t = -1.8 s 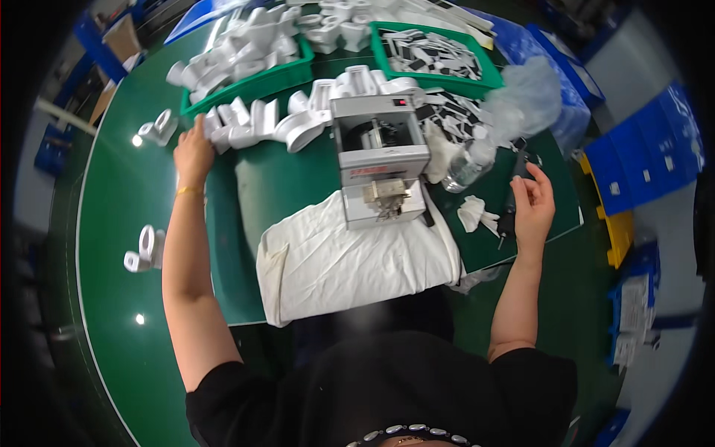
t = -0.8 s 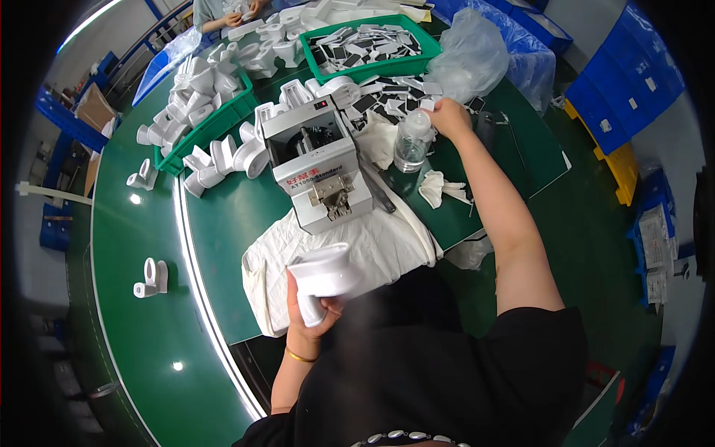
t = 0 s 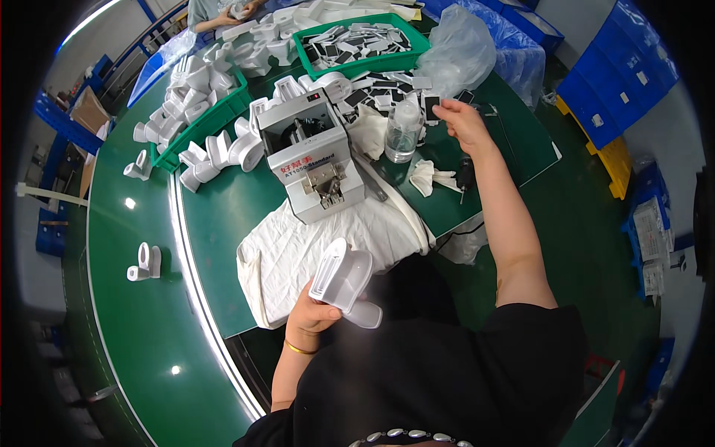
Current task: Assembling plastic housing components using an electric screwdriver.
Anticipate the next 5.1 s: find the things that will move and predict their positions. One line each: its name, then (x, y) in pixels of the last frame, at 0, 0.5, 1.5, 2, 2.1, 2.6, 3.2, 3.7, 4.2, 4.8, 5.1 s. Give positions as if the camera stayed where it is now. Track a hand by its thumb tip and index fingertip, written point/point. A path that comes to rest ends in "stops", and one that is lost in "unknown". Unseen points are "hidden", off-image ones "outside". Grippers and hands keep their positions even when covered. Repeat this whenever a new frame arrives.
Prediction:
white plastic housing: (344, 285) (344, 262) (336, 258) (352, 261) (346, 261) (345, 272) (358, 273) stops
dark electric screwdriver: (466, 168) (466, 168) (466, 168) (466, 168) (466, 168) (483, 142) (321, 120) (285, 143) (339, 220) (344, 229) (344, 229)
white battery cover: (431, 108) (387, 199) (344, 272) (358, 266) (351, 267) (349, 276) (363, 278) stops
left hand: (338, 316)/(343, 253) (370, 291)/(328, 231) (343, 276)/(324, 240) (375, 288)/(323, 226) (374, 291)/(323, 229) (370, 297)/(331, 245) (378, 296)/(366, 263) stops
right hand: (433, 110)/(432, 106) (394, 199)/(386, 169) (347, 263)/(334, 221) (365, 240)/(358, 200) (399, 190)/(398, 161) (477, 128)/(474, 128) (325, 136)/(320, 99) (271, 134)/(284, 92) (317, 238)/(316, 195) (320, 246)/(315, 200) (319, 243)/(312, 201)

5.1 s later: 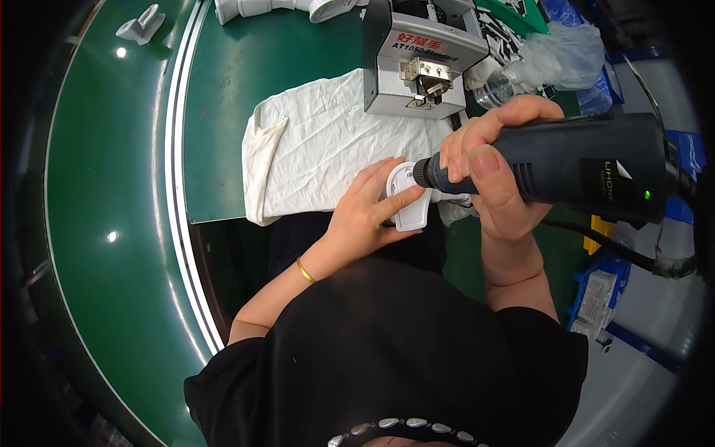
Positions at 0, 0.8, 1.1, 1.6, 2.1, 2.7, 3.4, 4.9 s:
white plastic housing: (408, 197) (407, 195) (406, 194) (391, 182) (94, 139) (138, 39) stops
white plastic housing: (236, 8) (236, 8) (236, 8) (236, 8) (236, 8) outside (204, 45) (419, 162)
dark electric screwdriver: (547, 165) (543, 152) (545, 144) (542, 132) (533, 131) (547, 128) stops
white battery cover: (410, 207) (410, 207) (408, 204) (390, 190) hidden hidden hidden hidden
white battery cover: hidden hidden hidden hidden hidden hidden (503, 87) (416, 189)
left hand: (410, 227)/(422, 189) (409, 225)/(423, 187) (407, 227)/(422, 188) (381, 223)/(407, 213) (140, 131)/(124, 138) (230, 18)/outside (232, 81)/(210, 58) (414, 194)/(394, 116)
right hand: (470, 152)/(499, 102) (445, 148)/(468, 106) (468, 142)/(490, 92) (536, 112)/(541, 114) (540, 111)/(552, 110) (552, 105)/(559, 95) (504, 91)/(508, 87) (432, 178)/(437, 105)

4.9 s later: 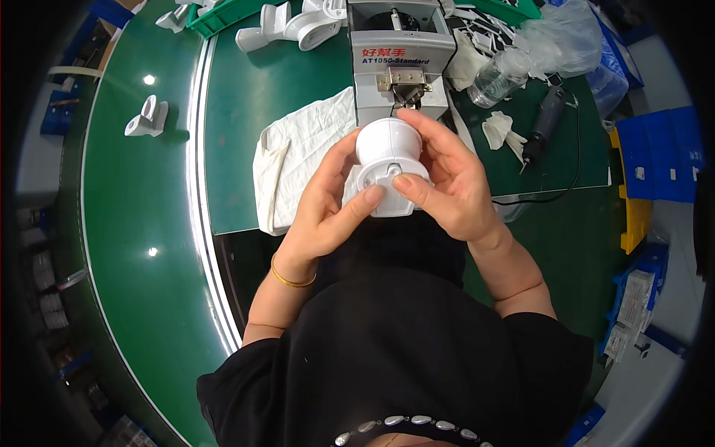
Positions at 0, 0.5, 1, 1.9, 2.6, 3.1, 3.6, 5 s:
white plastic housing: (389, 168) (410, 177) (409, 187) (404, 203) (406, 202) (408, 201) (410, 203) (147, 176)
dark electric screwdriver: (544, 123) (544, 123) (547, 121) (462, 16) (504, 160) (488, 158) (485, 159) (550, 126)
white battery cover: (389, 193) (412, 189) (410, 194) (406, 210) (409, 212) (410, 210) (411, 212) hidden
left hand: (383, 198)/(366, 129) (419, 219)/(382, 125) (422, 232)/(389, 141) (414, 236)/(416, 190) (412, 234)/(415, 190) (415, 233)/(415, 188) (416, 235)/(415, 192) (168, 181)/(151, 189)
right hand: (401, 182)/(403, 112) (424, 167)/(422, 122) (541, 113)/(548, 114) (412, 18)/outside (424, 163)/(453, 82) (415, 161)/(435, 96) (420, 156)/(437, 99) (551, 105)/(555, 104)

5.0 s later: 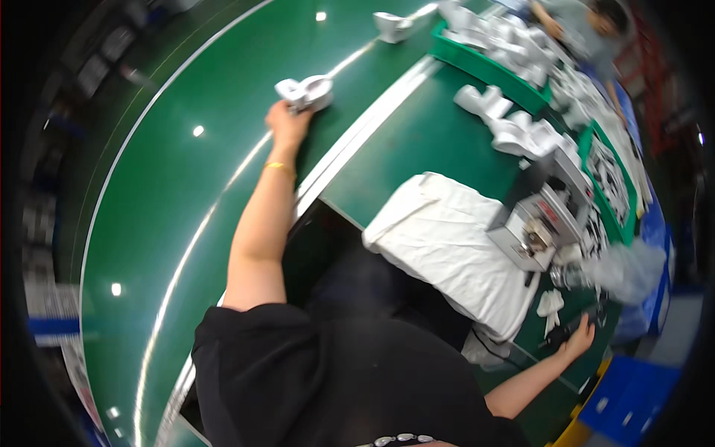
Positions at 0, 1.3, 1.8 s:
white plastic housing: (305, 93) (357, 82) (357, 82)
white plastic housing: (481, 103) (448, 148) (491, 264)
dark electric screwdriver: (573, 326) (590, 315) (590, 315)
left hand: (305, 112)/(285, 101) (449, 173)/(451, 122) (473, 301)/(500, 243)
right hand: (586, 313)/(588, 314) (583, 265)/(585, 275) (583, 262)/(581, 274)

